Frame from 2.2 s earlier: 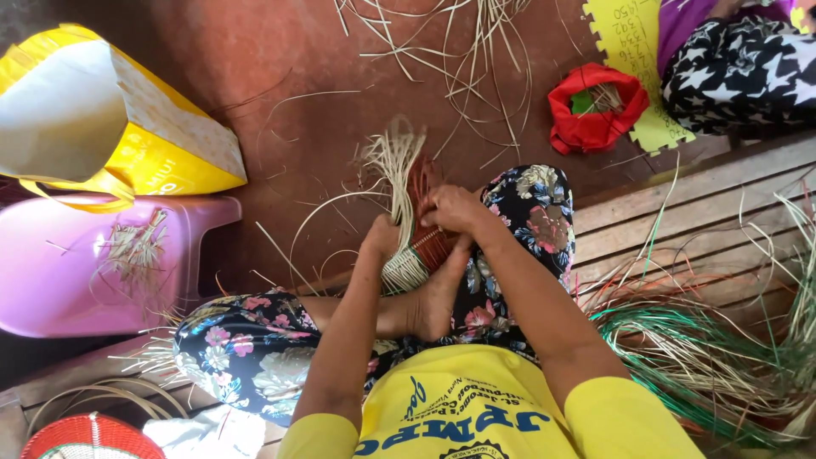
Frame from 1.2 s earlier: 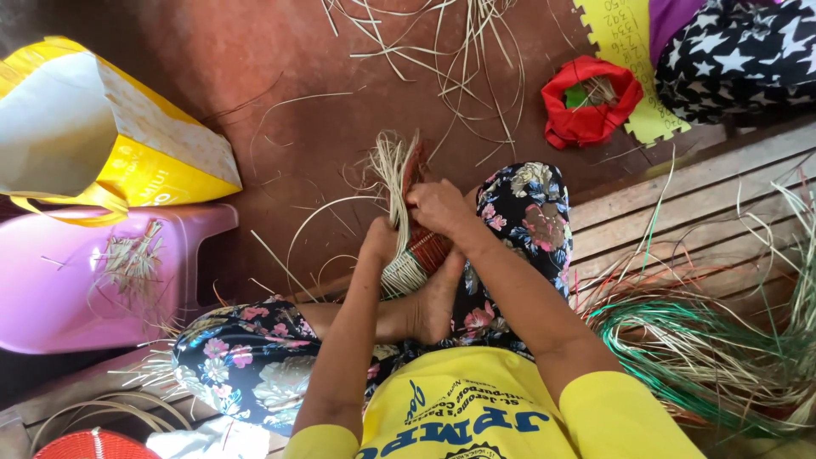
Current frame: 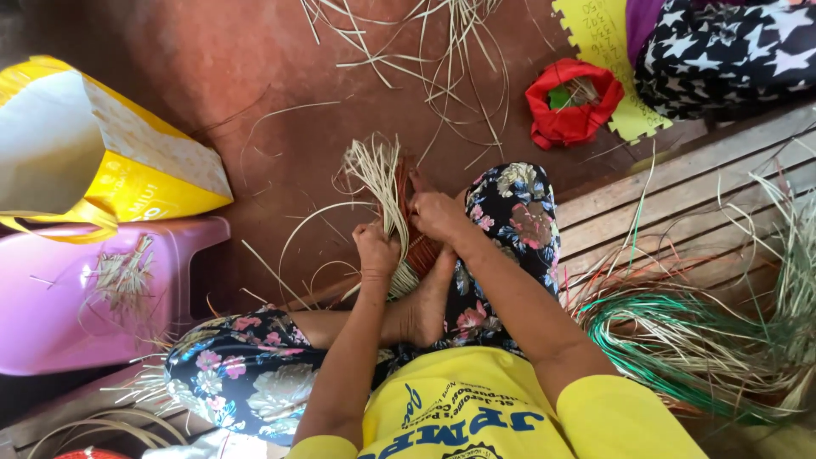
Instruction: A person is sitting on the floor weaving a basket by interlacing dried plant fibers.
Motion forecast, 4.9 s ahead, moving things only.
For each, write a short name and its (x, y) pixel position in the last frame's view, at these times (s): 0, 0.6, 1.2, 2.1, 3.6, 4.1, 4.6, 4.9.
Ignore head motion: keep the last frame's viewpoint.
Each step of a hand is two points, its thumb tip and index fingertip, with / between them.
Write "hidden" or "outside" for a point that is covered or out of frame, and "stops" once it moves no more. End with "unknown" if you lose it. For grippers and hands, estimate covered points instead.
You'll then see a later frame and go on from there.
cream and red fiber weaving: (407, 252) (406, 254) (406, 257) (405, 254) (403, 256) (404, 257) (391, 263) (394, 266)
left hand: (398, 233)/(390, 234) (395, 230)/(400, 236) (397, 234)/(389, 235) (395, 229)/(395, 228) (396, 230)/(396, 232) (383, 219)/(389, 214) (361, 204)/(360, 196) (404, 193)/(401, 161)
right hand: (410, 221)/(419, 220) (406, 217)/(412, 214) (409, 217)/(417, 219) (405, 218)/(409, 216) (412, 228)/(411, 224) (393, 242)/(416, 229) (416, 269)/(412, 259) (405, 262)/(401, 246)

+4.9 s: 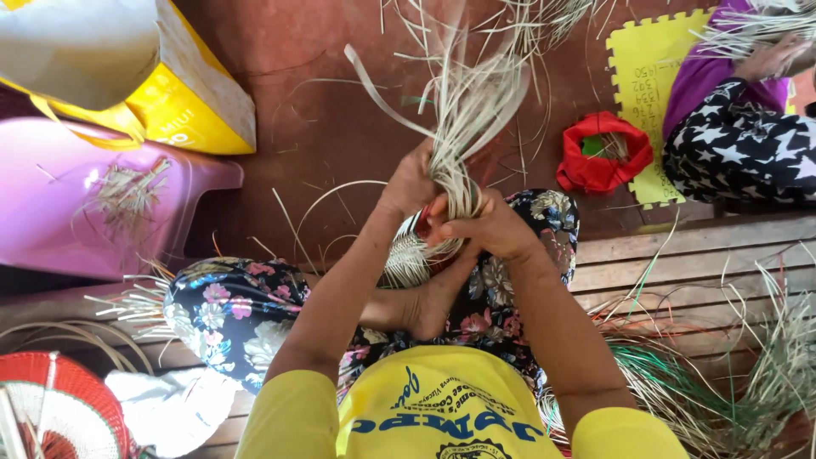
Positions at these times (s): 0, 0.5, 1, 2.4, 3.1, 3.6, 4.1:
left hand: (435, 186)/(441, 156) (456, 129)/(444, 68) (427, 102)/(422, 77) (434, 211)/(435, 203) (378, 248)/(366, 244) (376, 206)/(362, 187) (456, 267)/(457, 243)
right hand: (437, 244)/(437, 228) (497, 283)/(476, 256) (530, 336)/(521, 325) (612, 246)/(620, 222) (421, 215)/(417, 193) (422, 211)/(418, 206) (487, 160)/(489, 167)

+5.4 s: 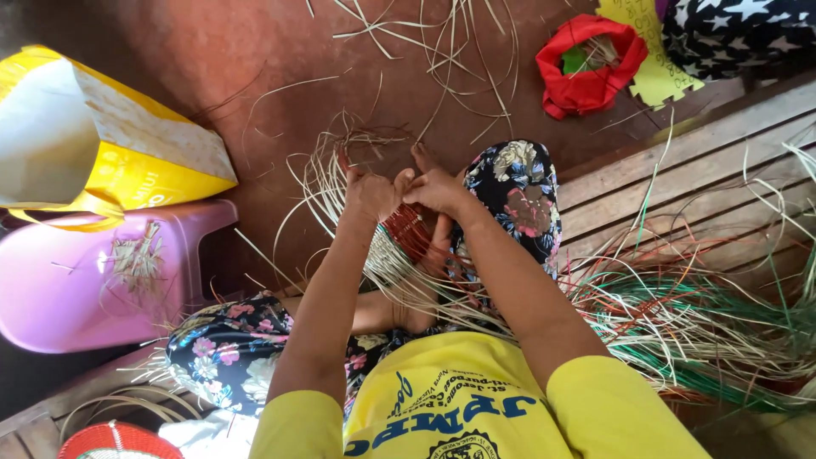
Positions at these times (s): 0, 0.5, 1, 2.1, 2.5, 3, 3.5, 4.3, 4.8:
left hand: (408, 175)/(386, 199) (407, 191)/(393, 202) (433, 154)/(452, 147) (427, 190)/(428, 198) (417, 151)/(430, 152) (398, 185)/(382, 192) (400, 199)/(386, 209) (408, 182)/(389, 206) (409, 198)/(401, 205)
right hand: (402, 194)/(412, 178) (398, 198)/(415, 156) (405, 181)/(406, 178) (407, 214)/(420, 167) (406, 197)/(411, 189) (400, 209)/(418, 155) (401, 211)/(398, 204) (393, 194)/(418, 154) (401, 214)/(420, 153)

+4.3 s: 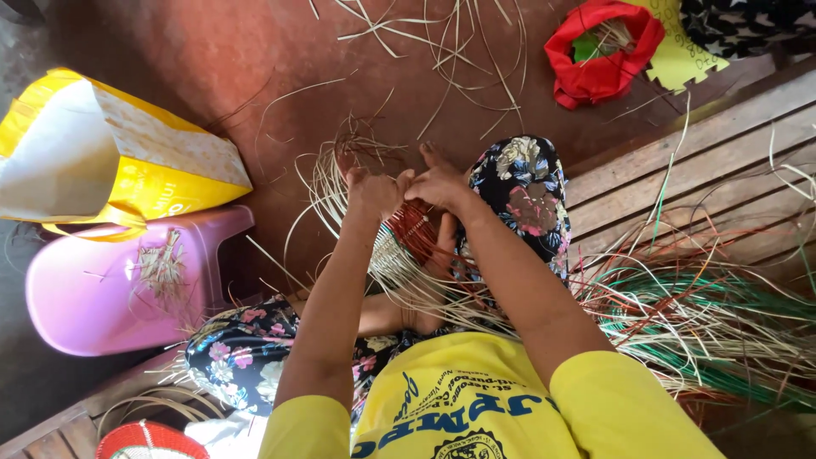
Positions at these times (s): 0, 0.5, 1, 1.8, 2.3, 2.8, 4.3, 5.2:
cream and red fiber weaving: (400, 245) (405, 246) (402, 246) (399, 246) (402, 245) (412, 246) (409, 241) (416, 233)
left hand: (407, 177)/(390, 202) (409, 193)/(402, 200) (416, 176)/(397, 194) (410, 183)/(411, 181) (406, 176)/(392, 199) (405, 193)/(394, 199) (368, 258)/(366, 257) (371, 255)/(380, 251)
right hand: (394, 190)/(418, 147) (403, 209)/(419, 146) (412, 194)/(425, 150) (402, 206)/(403, 180) (400, 185)/(418, 153) (404, 196)/(417, 156) (407, 212)/(401, 194) (421, 187)/(423, 181)

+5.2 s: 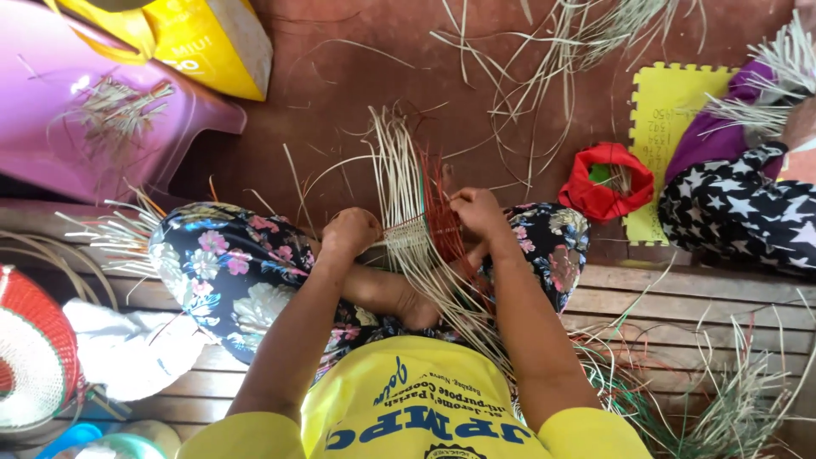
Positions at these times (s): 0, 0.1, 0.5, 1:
single red fiber strand: (411, 221) (410, 221) (411, 218) (305, 209)
left hand: (372, 231)/(378, 233) (371, 229)/(378, 230) (373, 226)/(379, 227) (139, 183)/(117, 198)

